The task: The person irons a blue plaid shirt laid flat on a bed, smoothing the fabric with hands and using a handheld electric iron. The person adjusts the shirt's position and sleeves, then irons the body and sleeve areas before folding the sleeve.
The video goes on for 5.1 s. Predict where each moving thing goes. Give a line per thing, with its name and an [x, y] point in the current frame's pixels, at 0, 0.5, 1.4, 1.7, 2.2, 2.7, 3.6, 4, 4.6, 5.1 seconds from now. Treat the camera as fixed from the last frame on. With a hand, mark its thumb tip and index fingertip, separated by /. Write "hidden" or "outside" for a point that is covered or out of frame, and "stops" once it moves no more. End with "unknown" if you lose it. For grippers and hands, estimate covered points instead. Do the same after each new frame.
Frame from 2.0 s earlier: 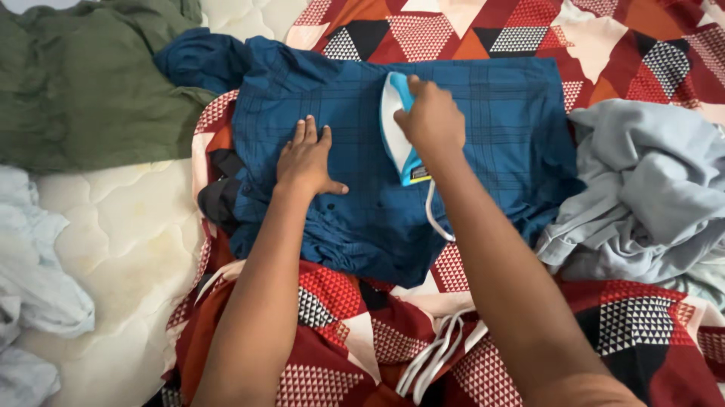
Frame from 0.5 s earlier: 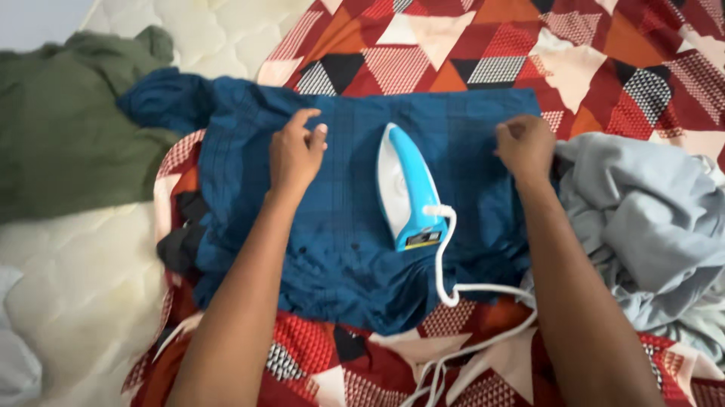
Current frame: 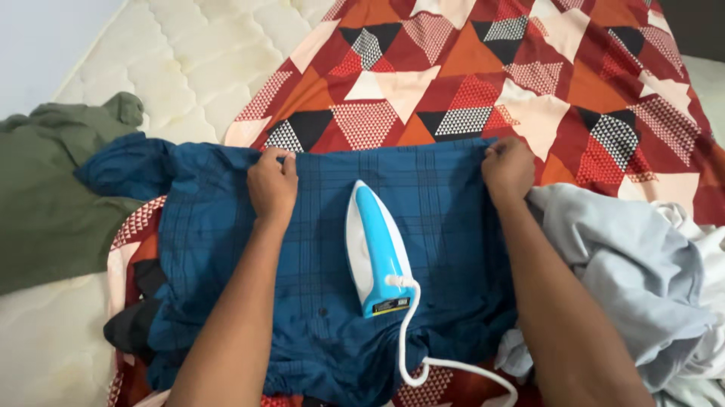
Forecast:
blue and white electric iron: [378, 251] [378, 251] [373, 239] [372, 236] [349, 224] [334, 231] [393, 262] [397, 232] [424, 238] [440, 210]
blue plaid shirt: [326, 254] [327, 259] [321, 274] stops
left hand: [292, 154]/[288, 157] [299, 167]/[284, 158] [341, 298]/[311, 229] [342, 299]/[310, 230] [340, 298]/[302, 227] [317, 311]/[303, 229] [318, 310]/[300, 230] [319, 312]/[300, 230] [326, 290]/[301, 228] [328, 290]/[301, 228]
right hand: [489, 153]/[494, 152] [482, 144]/[494, 134] [366, 244]/[382, 199] [365, 242]/[382, 197] [346, 234]/[352, 187] [323, 240]/[331, 194] [391, 274]/[402, 227] [397, 241]/[408, 195] [424, 247]/[436, 204] [441, 215]/[454, 173]

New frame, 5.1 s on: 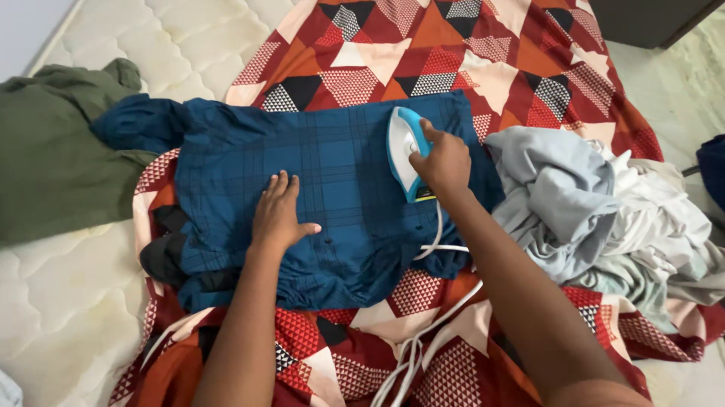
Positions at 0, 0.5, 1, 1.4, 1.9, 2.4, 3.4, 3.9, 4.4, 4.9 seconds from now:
blue and white electric iron: [412, 155] [436, 155] [457, 167] [462, 160] [462, 136] [466, 178] [473, 167] [472, 147] [459, 145] [459, 134]
left hand: [319, 229]/[293, 175] [317, 230]/[291, 177] [316, 232]/[290, 179] [314, 229]/[288, 177] [312, 232]/[288, 180] [371, 258]/[382, 232] [382, 291]/[412, 273] [397, 320]/[406, 316] [375, 248]/[357, 199] [330, 233]/[314, 190]
right hand: [414, 155]/[423, 118] [438, 152]/[449, 117] [461, 172]/[474, 135] [467, 163]/[481, 129] [465, 131]/[481, 98] [473, 177]/[486, 152] [476, 163]/[502, 128] [486, 152]/[500, 117] [458, 150]/[484, 112] [461, 140]/[482, 102]

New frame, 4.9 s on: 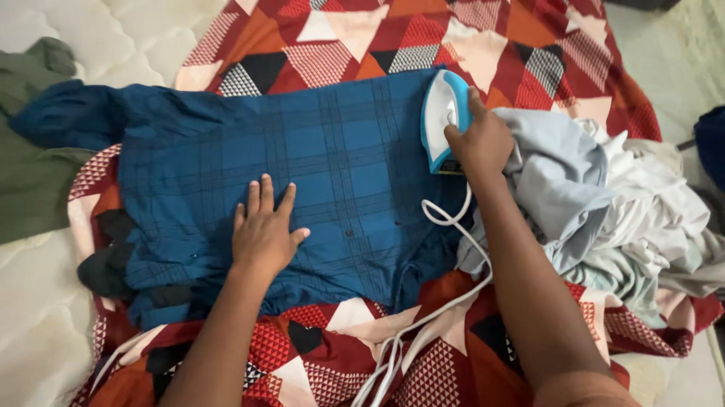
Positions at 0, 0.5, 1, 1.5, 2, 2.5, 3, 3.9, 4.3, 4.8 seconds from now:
blue and white electric iron: [447, 122] [449, 135] [473, 161] [468, 149] [464, 149] [458, 142] [458, 130] [422, 113] [366, 187] [396, 126]
left hand: [307, 231]/[289, 183] [303, 256]/[283, 181] [299, 244]/[279, 182] [296, 247]/[277, 182] [295, 244]/[273, 179] stops
right hand: [450, 129]/[474, 87] [454, 143]/[470, 103] [482, 170]/[495, 131] [473, 159]/[491, 115] [469, 161]/[487, 115] [458, 144]/[485, 106] [460, 133]/[485, 96] [423, 112]/[447, 72] [375, 192]/[388, 148] [395, 129]/[416, 85]

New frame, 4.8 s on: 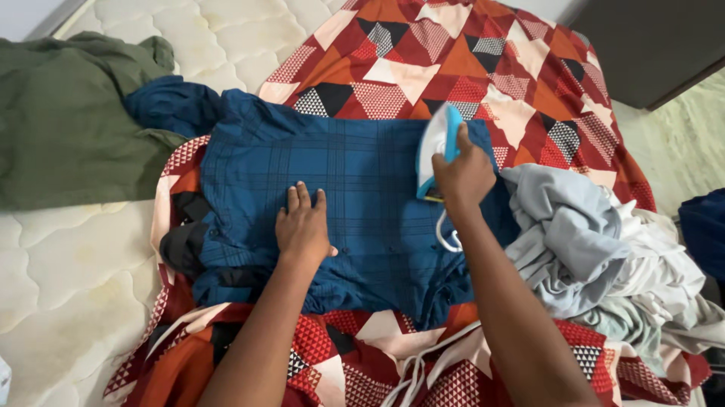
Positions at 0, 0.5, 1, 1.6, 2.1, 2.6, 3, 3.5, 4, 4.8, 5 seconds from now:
blue and white electric iron: [439, 154] [340, 173] [443, 159] [385, 208] [413, 211] [441, 199] [449, 173] [483, 189] [484, 215] [483, 190] [484, 168]
left hand: [335, 252]/[319, 187] [331, 256]/[296, 184] stops
right hand: [439, 156]/[462, 122] [349, 183]/[354, 138] [444, 158]/[464, 124] [379, 199]/[392, 164] [415, 197]/[418, 167] [445, 187]/[447, 159] [451, 159]/[452, 134] [495, 180]/[499, 154] [494, 211]/[502, 183] [492, 179]/[503, 154] [489, 154]/[502, 129]

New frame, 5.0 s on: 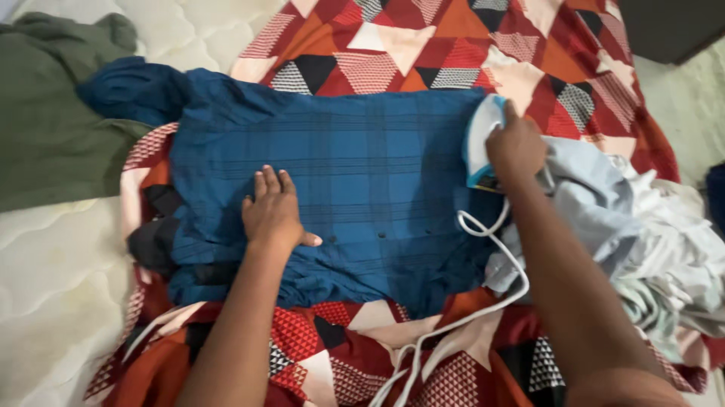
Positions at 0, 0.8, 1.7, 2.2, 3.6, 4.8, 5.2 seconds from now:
blue and white electric iron: [487, 141] [443, 150] [486, 149] [495, 190] [351, 203] [281, 208] [251, 203]
left hand: [320, 246]/[283, 170] [316, 247]/[278, 171] [320, 246]/[282, 171] [320, 244]/[282, 171] [313, 244]/[272, 167] [181, 209]/[161, 205] [117, 227]/[92, 198]
right hand: [493, 126]/[508, 97] [446, 140]/[456, 106] [494, 133]/[500, 105] [508, 184]/[518, 151] [351, 185]/[367, 161] [272, 206]/[271, 181] [250, 202]/[249, 177]

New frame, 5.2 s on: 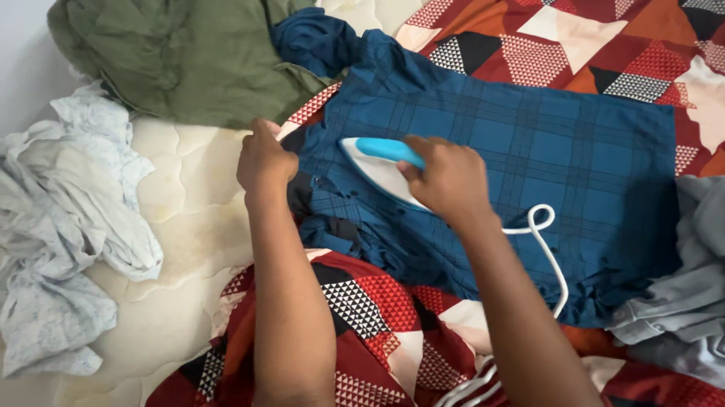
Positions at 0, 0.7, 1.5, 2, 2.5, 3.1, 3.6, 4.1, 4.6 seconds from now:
blue and white electric iron: [402, 170] [380, 167] [387, 149] [378, 175] [377, 145] [431, 149] [471, 174] [480, 209] [500, 171]
left hand: [284, 162]/[273, 133] [341, 186]/[315, 122] [328, 166]/[309, 117] [338, 192]/[302, 112] [341, 189]/[299, 110] [339, 188]/[302, 110] [342, 187]/[307, 112] stops
right hand: [401, 169]/[407, 145] [371, 164]/[376, 140] [369, 139]/[384, 120] [366, 173]/[371, 147] [363, 139]/[377, 121] [425, 120]/[448, 121] [469, 146]/[494, 147] [477, 185]/[502, 188] [497, 142]/[522, 149]

